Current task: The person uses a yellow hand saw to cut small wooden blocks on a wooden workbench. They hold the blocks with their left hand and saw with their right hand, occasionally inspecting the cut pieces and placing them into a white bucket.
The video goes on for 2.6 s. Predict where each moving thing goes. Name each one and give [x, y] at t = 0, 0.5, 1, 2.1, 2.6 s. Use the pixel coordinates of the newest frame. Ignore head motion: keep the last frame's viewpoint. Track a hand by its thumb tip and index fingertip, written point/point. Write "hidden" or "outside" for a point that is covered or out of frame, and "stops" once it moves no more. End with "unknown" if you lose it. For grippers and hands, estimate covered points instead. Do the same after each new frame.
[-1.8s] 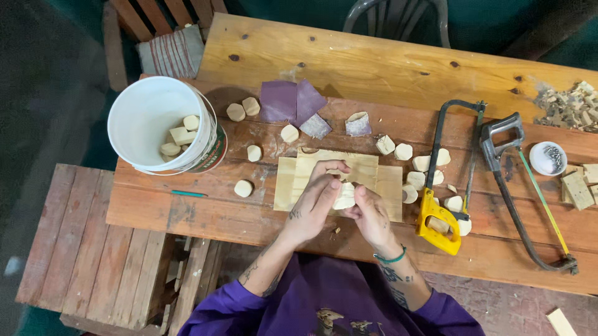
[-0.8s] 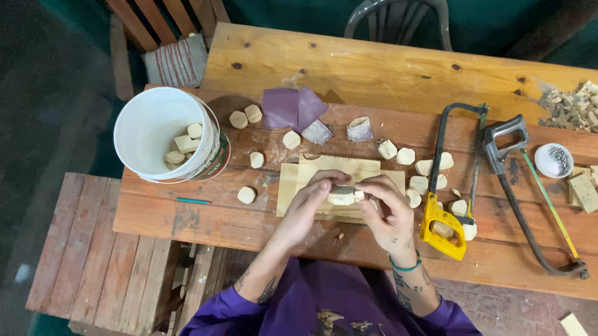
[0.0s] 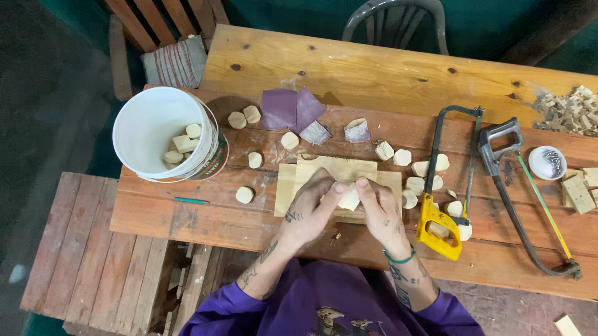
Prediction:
small rounded wooden block: [349, 197] [338, 186] [336, 188] [352, 207] [380, 225]
left hand: [341, 186]/[338, 203] [333, 171]/[334, 201] [328, 174]/[337, 197] [347, 217]/[347, 200] [361, 235]/[358, 208]
right hand: [364, 176]/[360, 206] [350, 167]/[349, 200] [353, 170]/[346, 202] [358, 214]/[354, 192] [377, 236]/[375, 217]

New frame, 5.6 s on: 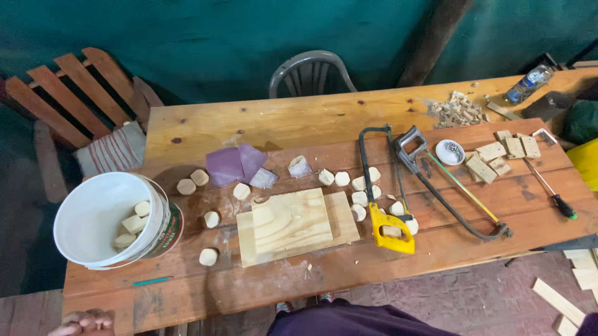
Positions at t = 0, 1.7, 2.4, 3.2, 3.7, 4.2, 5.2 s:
small rounded wooden block: hidden hidden hidden hidden outside outside [286, 229]
left hand: [70, 325]/[79, 323] [91, 333]/[99, 322] outside/[396, 332] outside outside outside [292, 228]/[283, 224]

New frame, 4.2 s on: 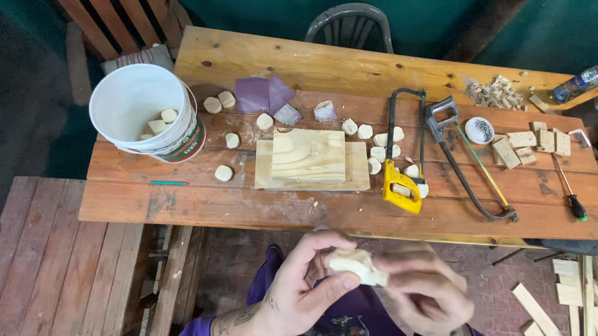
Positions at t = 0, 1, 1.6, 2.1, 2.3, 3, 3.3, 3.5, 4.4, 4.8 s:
small rounded wooden block: [357, 267] [303, 166] [304, 165] [312, 159] [310, 160] [311, 160] [307, 159] stops
yellow-handled hacksaw: [400, 162] [400, 162] [400, 162] [400, 162] [399, 161] [414, 160] [424, 164] [426, 199] [362, 195] [324, 169]
left hand: [353, 281]/[348, 248] [309, 166]/[301, 161] [308, 176]/[303, 158] [318, 167]/[314, 150] [318, 166]/[312, 153] [315, 169]/[318, 151] [313, 169]/[315, 146] [313, 171]/[314, 151] [310, 170]/[306, 142] [309, 168]/[303, 157]
right hand: [387, 287]/[395, 280] [311, 166]/[312, 159] [312, 160]/[306, 153] [328, 154]/[325, 147] [373, 180]/[375, 171] [406, 190]/[414, 198] [418, 195]/[421, 193] [452, 238]/[460, 240] [399, 239]/[409, 239] [363, 203]/[365, 212]

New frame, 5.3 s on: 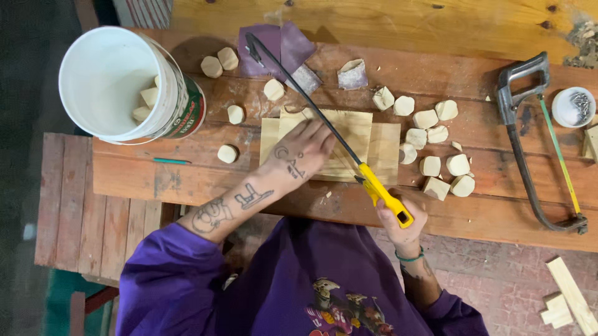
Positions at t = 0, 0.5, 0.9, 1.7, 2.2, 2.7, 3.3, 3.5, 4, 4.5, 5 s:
small rounded wooden block: [322, 145] [325, 146] [327, 150] [325, 143] [323, 143] [323, 143] [327, 141] [327, 142] [321, 138] [337, 153] [326, 143]
yellow-handled hacksaw: [344, 147] [347, 141] [352, 153] [344, 142] [349, 148] [349, 130] [341, 111] [360, 141] [356, 133] [399, 119] [393, 113]
left hand: [324, 158]/[334, 139] [321, 162]/[339, 136] [322, 166]/[340, 139] [325, 154]/[325, 146] [322, 154]/[327, 153] [321, 153]/[324, 153] [324, 155]/[326, 154] [321, 153]/[326, 155] [322, 151]/[322, 148] [337, 168]/[327, 138] [308, 138]/[336, 133]
right hand: [385, 207]/[383, 213] [385, 202]/[383, 204] [389, 209]/[390, 212] [378, 205]/[377, 206] [376, 212]/[374, 216] [376, 195]/[373, 205] [375, 177]/[377, 193] [389, 203]/[392, 221] [382, 196]/[390, 194] [417, 204]/[417, 219] [423, 204]/[425, 217]

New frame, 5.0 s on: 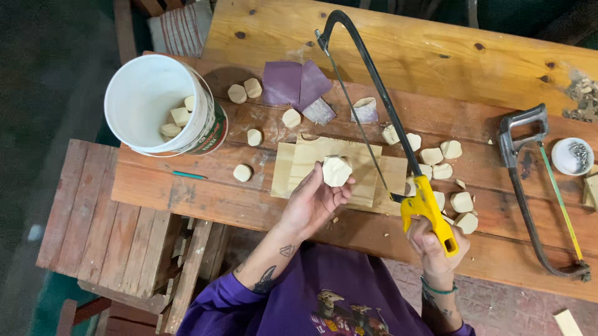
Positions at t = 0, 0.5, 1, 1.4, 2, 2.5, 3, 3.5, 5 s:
yellow-handled hacksaw: [399, 149] [385, 151] [360, 153] [357, 156] [353, 140] [355, 138] [384, 150] [373, 150] [366, 182]
left hand: [320, 166]/[346, 163] [343, 181]/[334, 157] [342, 180]/[341, 168] [342, 174]/[339, 170] [342, 176]/[338, 174] [339, 176]/[336, 172] [338, 164]/[337, 159] [339, 175]/[336, 166] [350, 174]/[345, 175]
right hand: [425, 235]/[426, 248] [404, 229]/[407, 246] [375, 218]/[377, 234] [378, 210]/[378, 228] [371, 199]/[380, 217] [375, 199]/[376, 211] [397, 217]/[395, 239] [384, 217]/[380, 238] [382, 234]/[390, 248]

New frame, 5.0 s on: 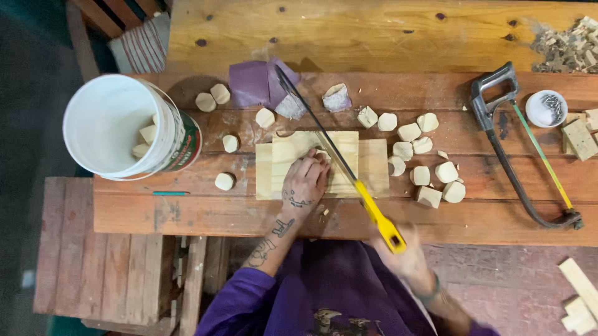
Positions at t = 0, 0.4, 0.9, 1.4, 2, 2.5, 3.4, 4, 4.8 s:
small rounded wooden block: [321, 156] [320, 157] [314, 163] [338, 173] [283, 168] [270, 160] [293, 142] [400, 168] [329, 201]
yellow-handled hacksaw: [346, 170] [314, 114] [434, 154] [465, 167] [466, 161] [472, 167] stops
left hand: [327, 165]/[323, 167] [323, 167]/[323, 167] [322, 175]/[307, 146] [340, 191]/[332, 158] [282, 167]/[276, 154] [275, 170]/[259, 148] [286, 147]/[287, 126] [394, 169]/[388, 163] [323, 207]/[313, 208]
right hand: [370, 219]/[380, 231] [351, 165]/[351, 178] [441, 218]/[451, 236] [453, 222]/[475, 215] [469, 193]/[474, 192] [334, 137]/[335, 132] [301, 150]/[303, 130] [393, 179]/[397, 165] [334, 205]/[331, 193]

